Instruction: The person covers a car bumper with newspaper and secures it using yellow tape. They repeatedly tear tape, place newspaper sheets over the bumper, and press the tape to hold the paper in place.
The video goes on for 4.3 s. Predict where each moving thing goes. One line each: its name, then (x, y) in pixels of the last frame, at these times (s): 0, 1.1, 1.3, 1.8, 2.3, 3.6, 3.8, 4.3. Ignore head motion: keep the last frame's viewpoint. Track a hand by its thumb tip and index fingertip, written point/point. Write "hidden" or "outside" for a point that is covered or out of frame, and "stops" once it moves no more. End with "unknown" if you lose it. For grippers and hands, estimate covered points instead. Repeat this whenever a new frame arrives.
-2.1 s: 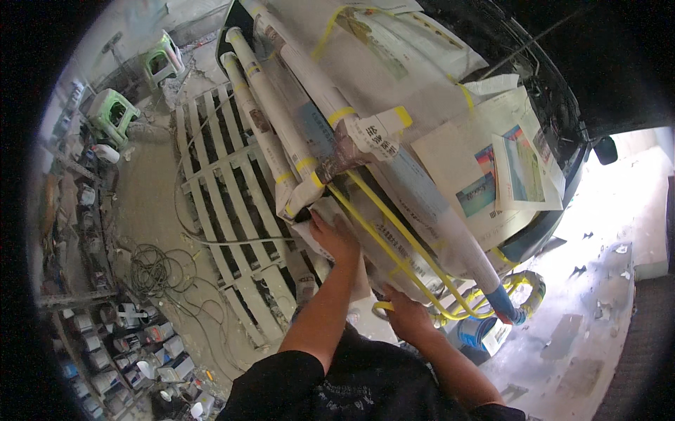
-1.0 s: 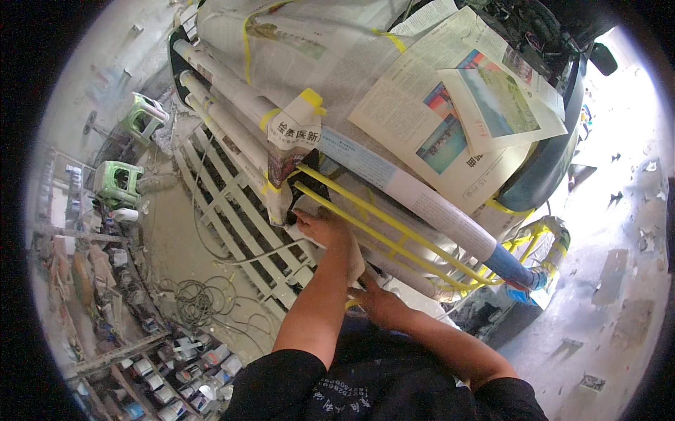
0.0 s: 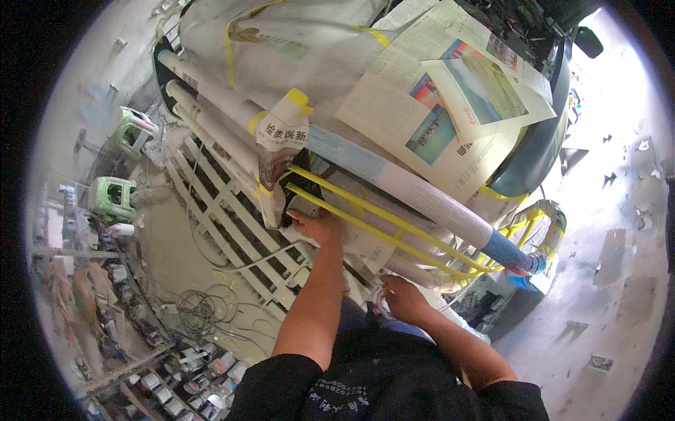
yellow masking tape roll: (386, 297) (370, 260) (351, 243) (333, 218) (329, 224) (463, 337) (545, 381) (568, 351)
folded newspaper sheet: (356, 240) (341, 226) (336, 220) (335, 238) (342, 243) (410, 317) (499, 334) (571, 300)
left hand: (319, 201)/(288, 210) (323, 216)/(305, 207) (325, 216)/(311, 209) (318, 223)/(319, 214) (321, 224)/(326, 213) (401, 320)/(403, 313) (493, 335)/(496, 328) (568, 294)/(573, 283)
right hand: (386, 291)/(381, 276) (371, 248)/(365, 232) (354, 235)/(346, 215) (333, 222)/(325, 199) (340, 232)/(326, 216) (461, 336)/(469, 314) (544, 380)/(557, 364) (582, 331)/(577, 313)

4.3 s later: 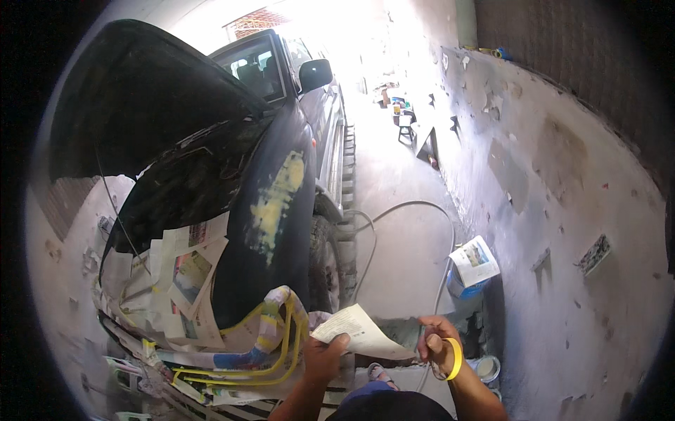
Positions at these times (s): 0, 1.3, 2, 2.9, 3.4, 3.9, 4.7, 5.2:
yellow masking tape roll: (448, 359) (364, 169) (310, 169) (300, 183) (301, 187) (298, 186) (302, 189) (300, 156)
folded newspaper sheet: (361, 334) (330, 201) (293, 205) (286, 210) (289, 207) (288, 207) (288, 207) (292, 203)
left hand: (343, 336)/(345, 322) (293, 217)/(280, 217) (297, 211)/(288, 209) (305, 197)/(294, 196) (305, 201)/(297, 201) (306, 204)/(300, 203) (296, 207)/(295, 209) (280, 233)/(282, 236)
right hand: (432, 333)/(422, 318) (345, 175)/(330, 170) (291, 171)/(280, 164) (305, 180)/(283, 176) (312, 187)/(295, 184) (312, 187)/(296, 189) (308, 181)/(289, 182) (300, 157)/(288, 159)

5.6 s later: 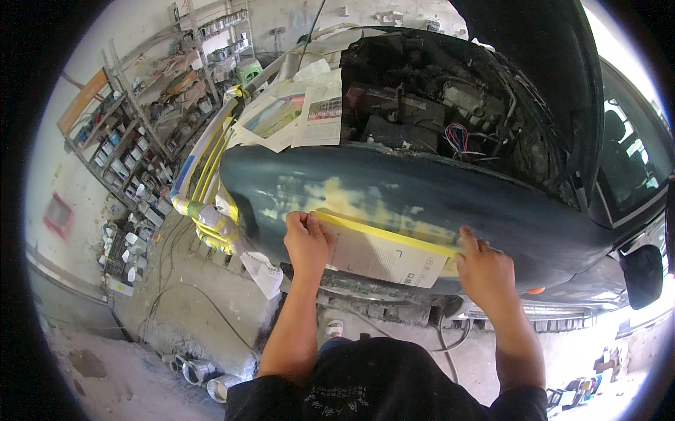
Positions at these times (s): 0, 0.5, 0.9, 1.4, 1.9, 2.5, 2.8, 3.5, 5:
yellow masking tape roll: (464, 261) hidden hidden hidden hidden hidden (453, 293) (355, 333) (156, 206)
folded newspaper sheet: (382, 254) (382, 254) (381, 253) (381, 254) (369, 257) (356, 251) (362, 254) (302, 359) (144, 225)
left hand: (314, 213)/(312, 221) (316, 212)/(309, 215) (356, 246)/(342, 219) (380, 260)/(370, 228) (418, 291)/(426, 259) (439, 269)/(444, 265) (430, 276)/(433, 273) (295, 387)/(309, 380) (132, 225)/(137, 213)
right hand: (461, 257)/(467, 229) (458, 258)/(464, 231) (457, 261)/(460, 234) (454, 264)/(469, 249) (451, 261)/(468, 252) (455, 277)/(461, 258) (447, 286)/(460, 262) (359, 349)/(348, 319) (148, 219)/(161, 200)

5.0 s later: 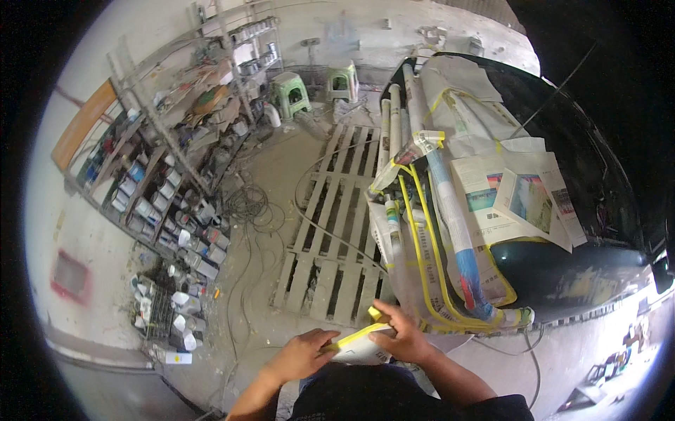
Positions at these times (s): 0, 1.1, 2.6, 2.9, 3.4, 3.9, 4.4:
yellow masking tape roll: (378, 315) (415, 281) hidden hidden (421, 267) stops
folded newspaper sheet: (361, 346) (367, 259) (395, 238) (393, 239) stops
left hand: (333, 353)/(337, 332) (346, 226)/(346, 226) (391, 224)/(397, 203) (392, 230)/(398, 211) (394, 225)/(395, 204) (396, 222)/(399, 204) (397, 225)/(403, 210)
right hand: (372, 337)/(377, 303) (397, 284)/(418, 276) (401, 263)/(414, 252) (405, 259)/(413, 248) stops

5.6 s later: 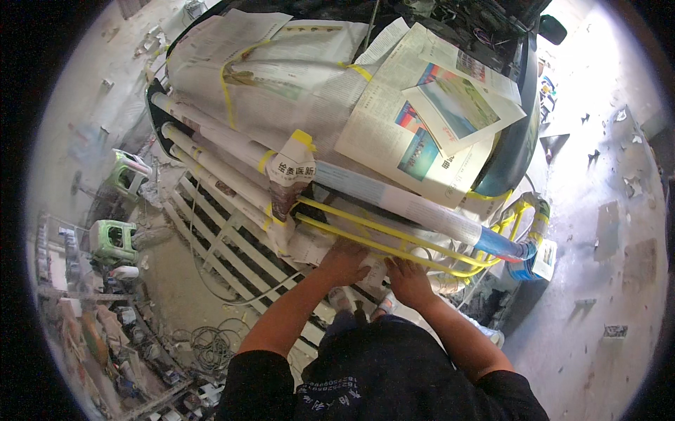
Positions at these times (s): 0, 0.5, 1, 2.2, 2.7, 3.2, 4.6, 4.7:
yellow masking tape roll: (420, 257) (422, 258) hidden (358, 245) (358, 270) (351, 278) (364, 293) (363, 293)
folded newspaper sheet: (343, 258) (327, 255) (311, 263) (276, 256) (287, 264) (235, 291) stops
left hand: (367, 269)/(367, 246) (389, 281)/(390, 254) (350, 269)/(340, 248) (315, 246)/(314, 241) (310, 250)/(314, 246) (335, 279)/(338, 273) (312, 279)/(314, 280) (309, 278)/(310, 279)
right hand: (395, 276)/(390, 260) (397, 281)/(393, 265) (393, 280)/(383, 269) (356, 270)/(339, 258) (369, 276)/(349, 252) (364, 289)/(337, 260) (360, 312)/(334, 299) (360, 313)/(335, 300)

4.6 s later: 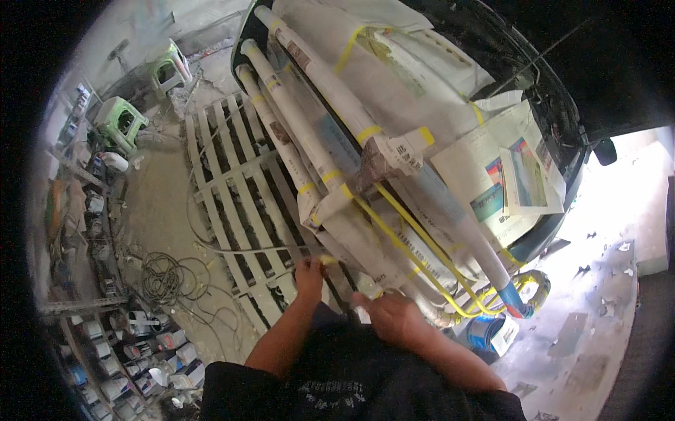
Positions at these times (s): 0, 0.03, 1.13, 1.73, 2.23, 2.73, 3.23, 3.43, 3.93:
short yellow tape piece: (328, 259) (328, 256) (326, 239) hidden hidden hidden hidden hidden hidden
left hand: (322, 261)/(321, 263) (319, 258)/(319, 260) (333, 239)/(327, 237) (342, 228)/(338, 223) (341, 226)/(346, 219) (342, 220)/(345, 215) (348, 243)/(346, 232) (343, 240)/(344, 235) (368, 268)/(380, 249)
right hand: (376, 310)/(360, 289) (377, 311)/(362, 290) (388, 309)/(380, 289) (391, 306)/(387, 294) (393, 308)/(387, 292) (393, 306)/(388, 294) (392, 306)/(388, 290) (391, 305)/(387, 288) (387, 322)/(388, 307)

